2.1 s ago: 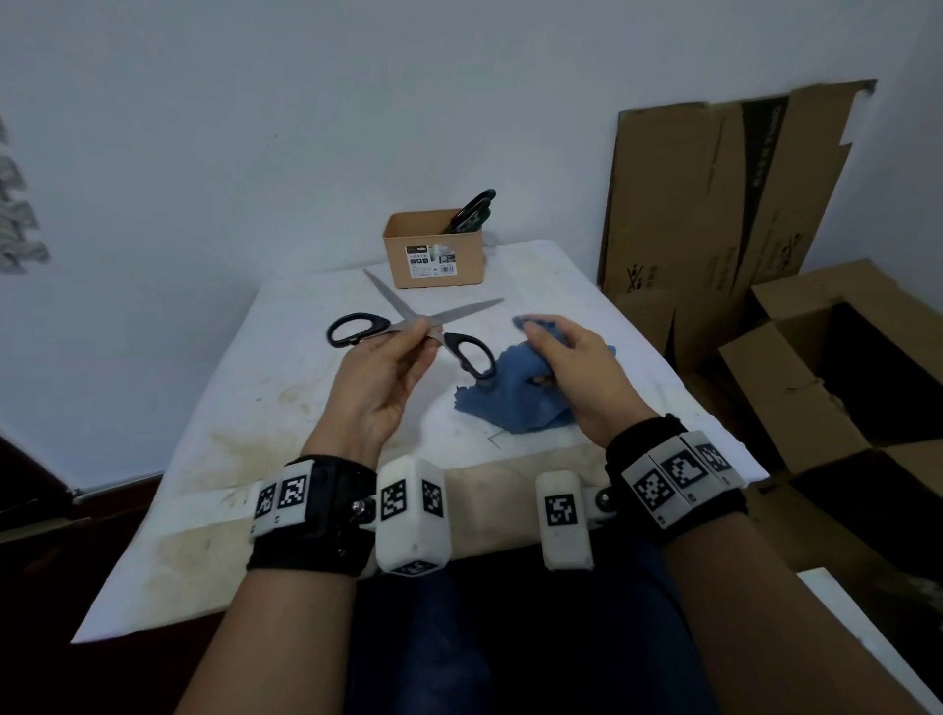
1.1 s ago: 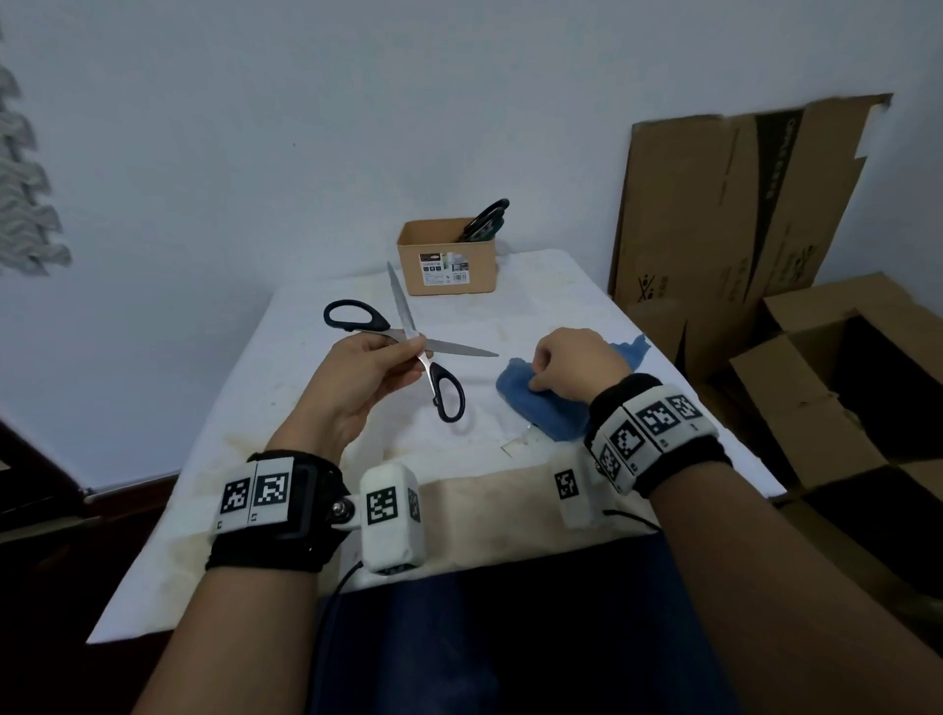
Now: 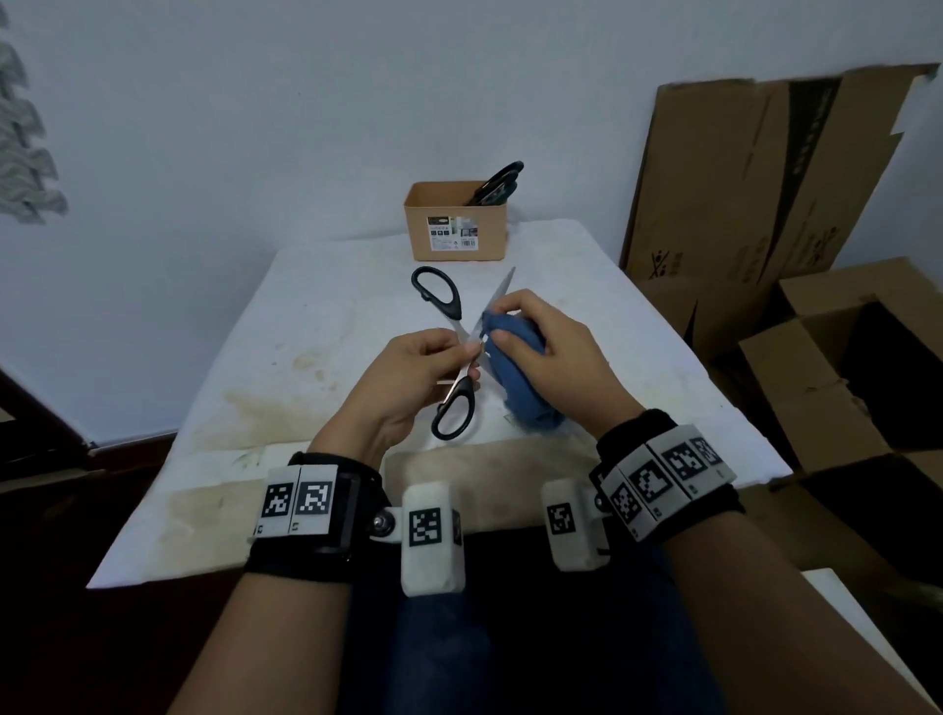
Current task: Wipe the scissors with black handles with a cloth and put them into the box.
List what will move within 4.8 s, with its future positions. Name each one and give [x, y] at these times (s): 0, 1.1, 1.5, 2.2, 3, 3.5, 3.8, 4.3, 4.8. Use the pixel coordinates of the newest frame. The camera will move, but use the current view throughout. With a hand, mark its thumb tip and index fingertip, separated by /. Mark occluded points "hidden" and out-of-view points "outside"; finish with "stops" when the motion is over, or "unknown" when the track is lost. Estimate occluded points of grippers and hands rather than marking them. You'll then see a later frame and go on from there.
blue cloth: [520, 372] [528, 380] [556, 360] [522, 379] [549, 365] [523, 378] [534, 369] [527, 377] [550, 362]
right hand: [498, 327]/[490, 316] [500, 325]/[511, 337] [560, 291]/[557, 301] [491, 336]/[500, 336] [552, 296]/[552, 295] [490, 334]/[495, 329] [511, 312]/[513, 314] [498, 330]/[502, 329] [552, 294]/[549, 291]

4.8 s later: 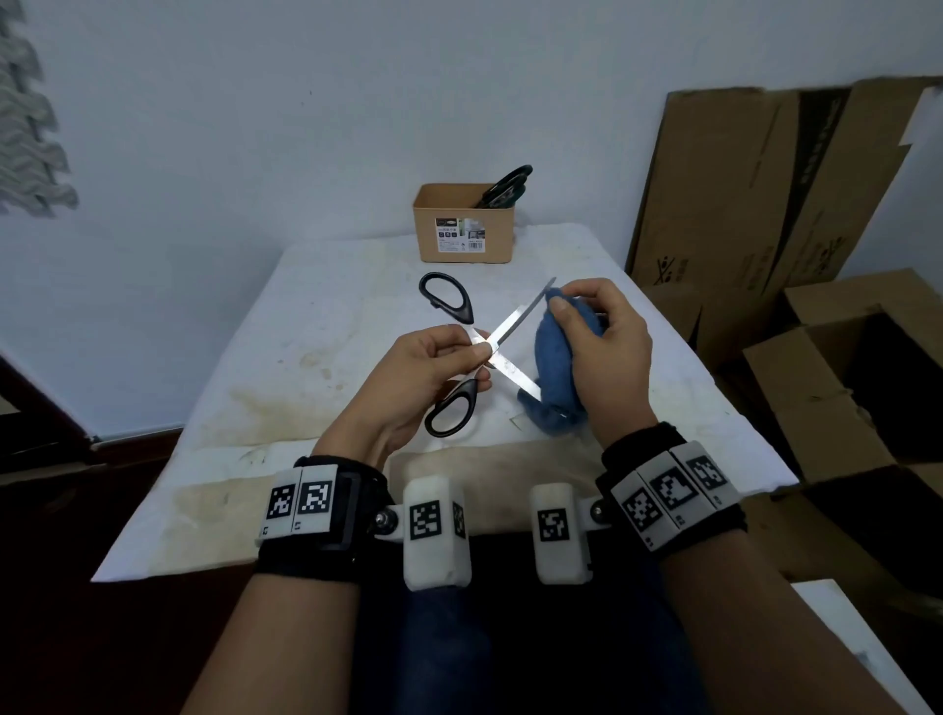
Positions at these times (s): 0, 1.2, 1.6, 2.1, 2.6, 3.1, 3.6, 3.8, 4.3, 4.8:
blue cloth: [557, 366] [534, 383] [545, 377] [567, 367] [535, 378] [544, 379] [568, 371] [570, 365] [545, 377] [562, 374]
left hand: [486, 351]/[492, 355] [499, 363]/[499, 353] [496, 366]/[498, 354] [483, 363]/[487, 353] [487, 357]/[483, 355] [501, 369]/[503, 363] [488, 368]/[475, 373] [483, 361]/[474, 362] [504, 364]/[498, 366] [503, 369]/[503, 369]
right hand: [561, 298]/[558, 295] [515, 324]/[531, 332] [532, 310]/[547, 321] [578, 292]/[586, 301] [520, 322]/[527, 315] [530, 312]/[559, 318] [587, 292]/[607, 304] [584, 299]/[603, 290] [536, 321]/[553, 322] [568, 308]/[580, 316]

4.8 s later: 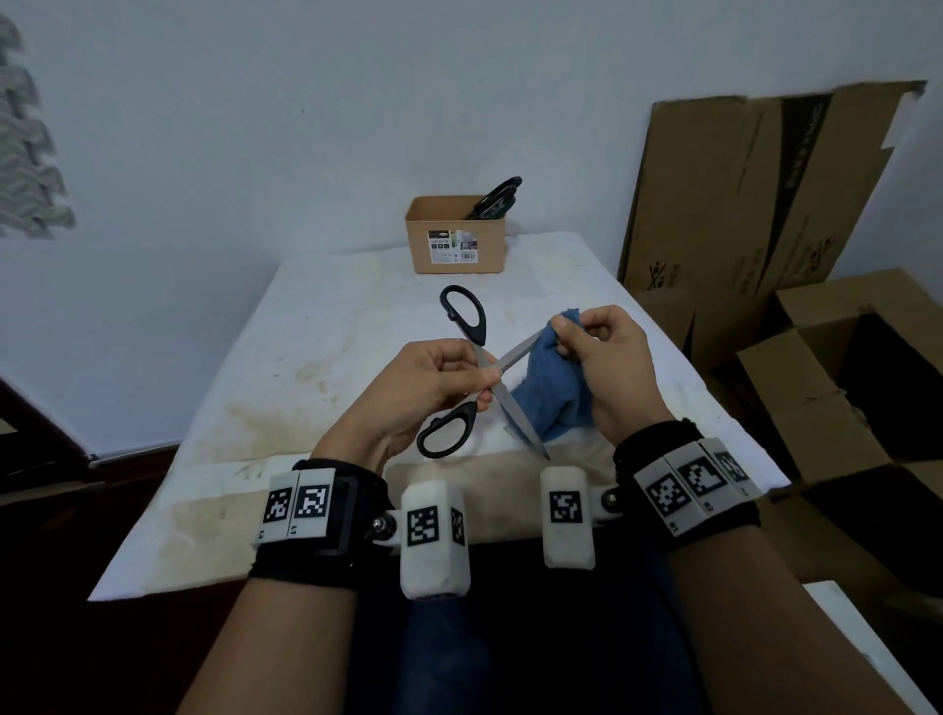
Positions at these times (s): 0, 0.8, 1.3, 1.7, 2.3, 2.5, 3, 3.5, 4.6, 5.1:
black-handled scissors: [489, 370] [461, 305] [493, 308] [474, 330] [397, 332] [413, 339] [448, 345] [475, 349] [497, 357] [474, 352]
blue cloth: [554, 382] [532, 387] [532, 387] [532, 387] [520, 374] [537, 351] [555, 362] [531, 371] [540, 389] [565, 372]
left hand: [495, 379]/[495, 379] [458, 311]/[461, 298] [479, 319]/[448, 318] [482, 326]/[492, 336] [402, 330]/[410, 338] [415, 335]/[427, 343] [451, 338]/[463, 351] [482, 348]/[491, 362] [501, 360]/[490, 384] [478, 352]/[477, 381]
right hand: [557, 317]/[570, 324] [551, 287]/[521, 324] [553, 332]/[530, 330] [541, 341]/[521, 335] [528, 396]/[497, 385] [540, 334]/[545, 329] [552, 296]/[564, 295] [494, 342]/[491, 336] [514, 326]/[518, 350] [578, 294]/[555, 312]

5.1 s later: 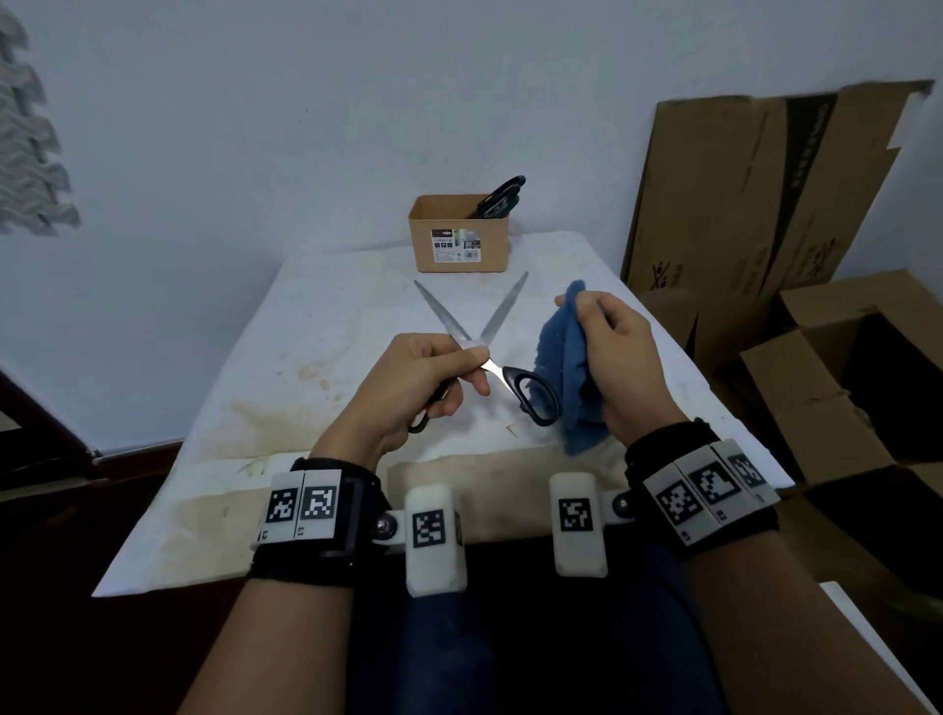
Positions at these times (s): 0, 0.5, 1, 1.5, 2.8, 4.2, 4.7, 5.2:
black-handled scissors: [477, 351] [491, 355] [508, 358] [485, 357] [491, 364] [489, 379] [477, 373] [494, 319]
blue cloth: [569, 372] [538, 389] [545, 388] [562, 377] [536, 384] [566, 405] [568, 405] [578, 388]
left hand: [482, 351]/[481, 380] [491, 351]/[492, 378] [512, 359]/[510, 374] [491, 357]/[490, 381] [497, 366]/[482, 393] [495, 393]/[478, 408] [484, 385]/[461, 401] [392, 280]/[403, 293]
right hand: [582, 293]/[559, 311] [501, 332]/[516, 336] [520, 322]/[536, 334] [559, 308]/[568, 312] [524, 323]/[526, 330] [507, 370]/[500, 366] [509, 357]/[509, 366] [562, 323]/[560, 343]

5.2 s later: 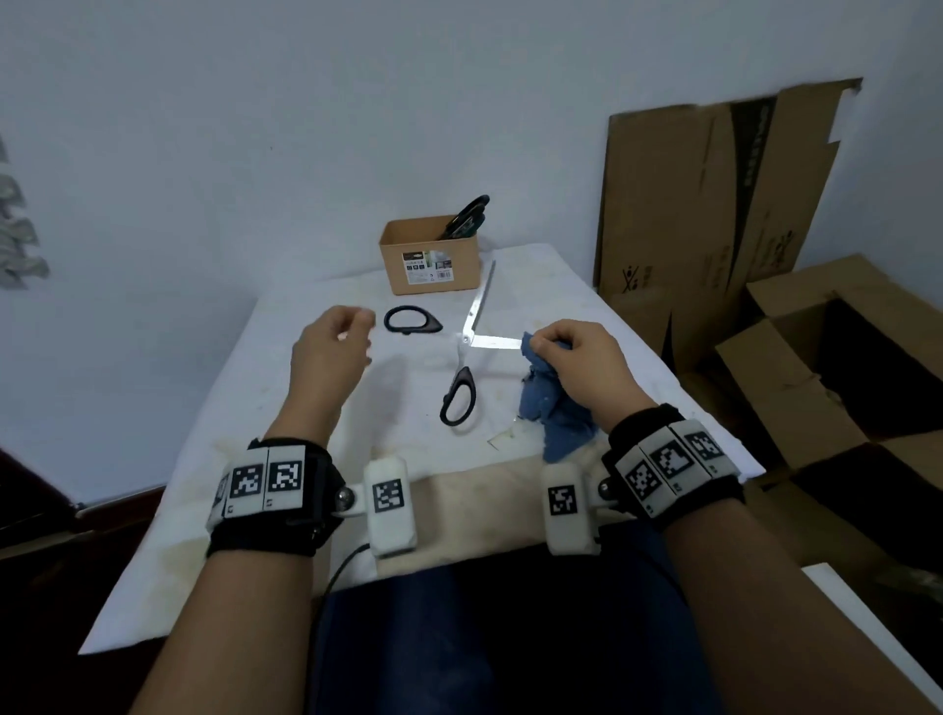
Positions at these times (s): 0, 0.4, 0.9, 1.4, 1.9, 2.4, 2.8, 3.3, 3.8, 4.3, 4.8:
black-handled scissors: [466, 338] [459, 337] [395, 335] [391, 347] [391, 350] [420, 353] [440, 363] [442, 360] [455, 368] [454, 374] [447, 369]
blue cloth: [551, 398] [544, 399] [559, 378] [543, 392] [522, 397] [550, 368] [510, 376] [500, 367] [499, 384] [520, 376] [519, 383]
left hand: [363, 309]/[376, 320] [462, 336]/[471, 347] [401, 334]/[413, 345] [394, 345]/[407, 354] [395, 346]/[405, 358] [425, 351]/[430, 366] [445, 363]/[453, 378] [449, 366]/[452, 378] [462, 377]/[463, 380] [458, 380]/[461, 391] [451, 371]/[459, 378]
right hand: [531, 336]/[530, 356] [523, 333]/[521, 353] [564, 307]/[551, 303] [573, 323]/[545, 319] [522, 390]/[489, 365] [549, 292]/[551, 295] [485, 329]/[477, 332] [459, 357]/[452, 347] [462, 355]/[482, 371] [505, 312]/[514, 348] [494, 326]/[498, 331]

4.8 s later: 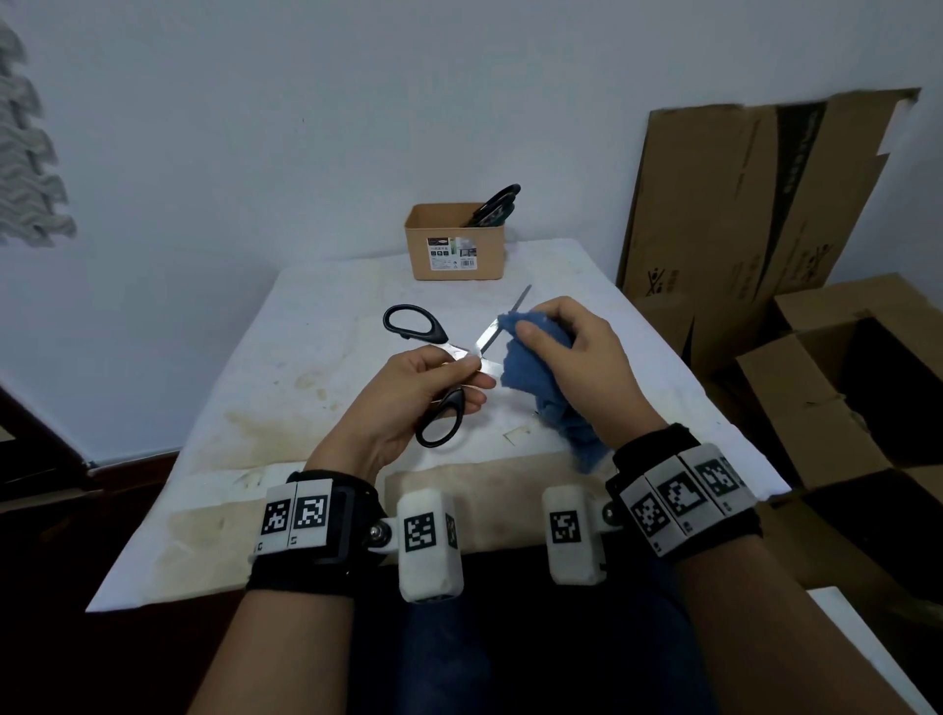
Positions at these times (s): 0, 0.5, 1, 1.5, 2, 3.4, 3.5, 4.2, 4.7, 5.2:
black-handled scissors: [470, 358] [485, 347] [485, 351] [476, 348] [492, 349] [475, 354] [481, 357] [495, 365] [470, 357] [483, 341]
blue cloth: [544, 377] [527, 377] [532, 380] [565, 373] [535, 383] [541, 373] [539, 372] [540, 381] [568, 370] [526, 368]
left hand: [474, 360]/[481, 368] [494, 353]/[499, 369] [492, 359]/[484, 374] [481, 351]/[486, 366] [499, 357]/[486, 372] [480, 358]/[485, 373] [486, 360]/[489, 377] [502, 373]/[498, 389] [477, 363]/[476, 382] [486, 346]/[489, 364]
right hand: [523, 317]/[525, 323] [501, 332]/[515, 340] [511, 327]/[520, 339] [573, 292]/[560, 314] [505, 324]/[528, 351] [563, 315]/[545, 314] [547, 316]/[534, 316] [534, 321]/[525, 346] [597, 313]/[576, 317] [522, 338]/[512, 328]

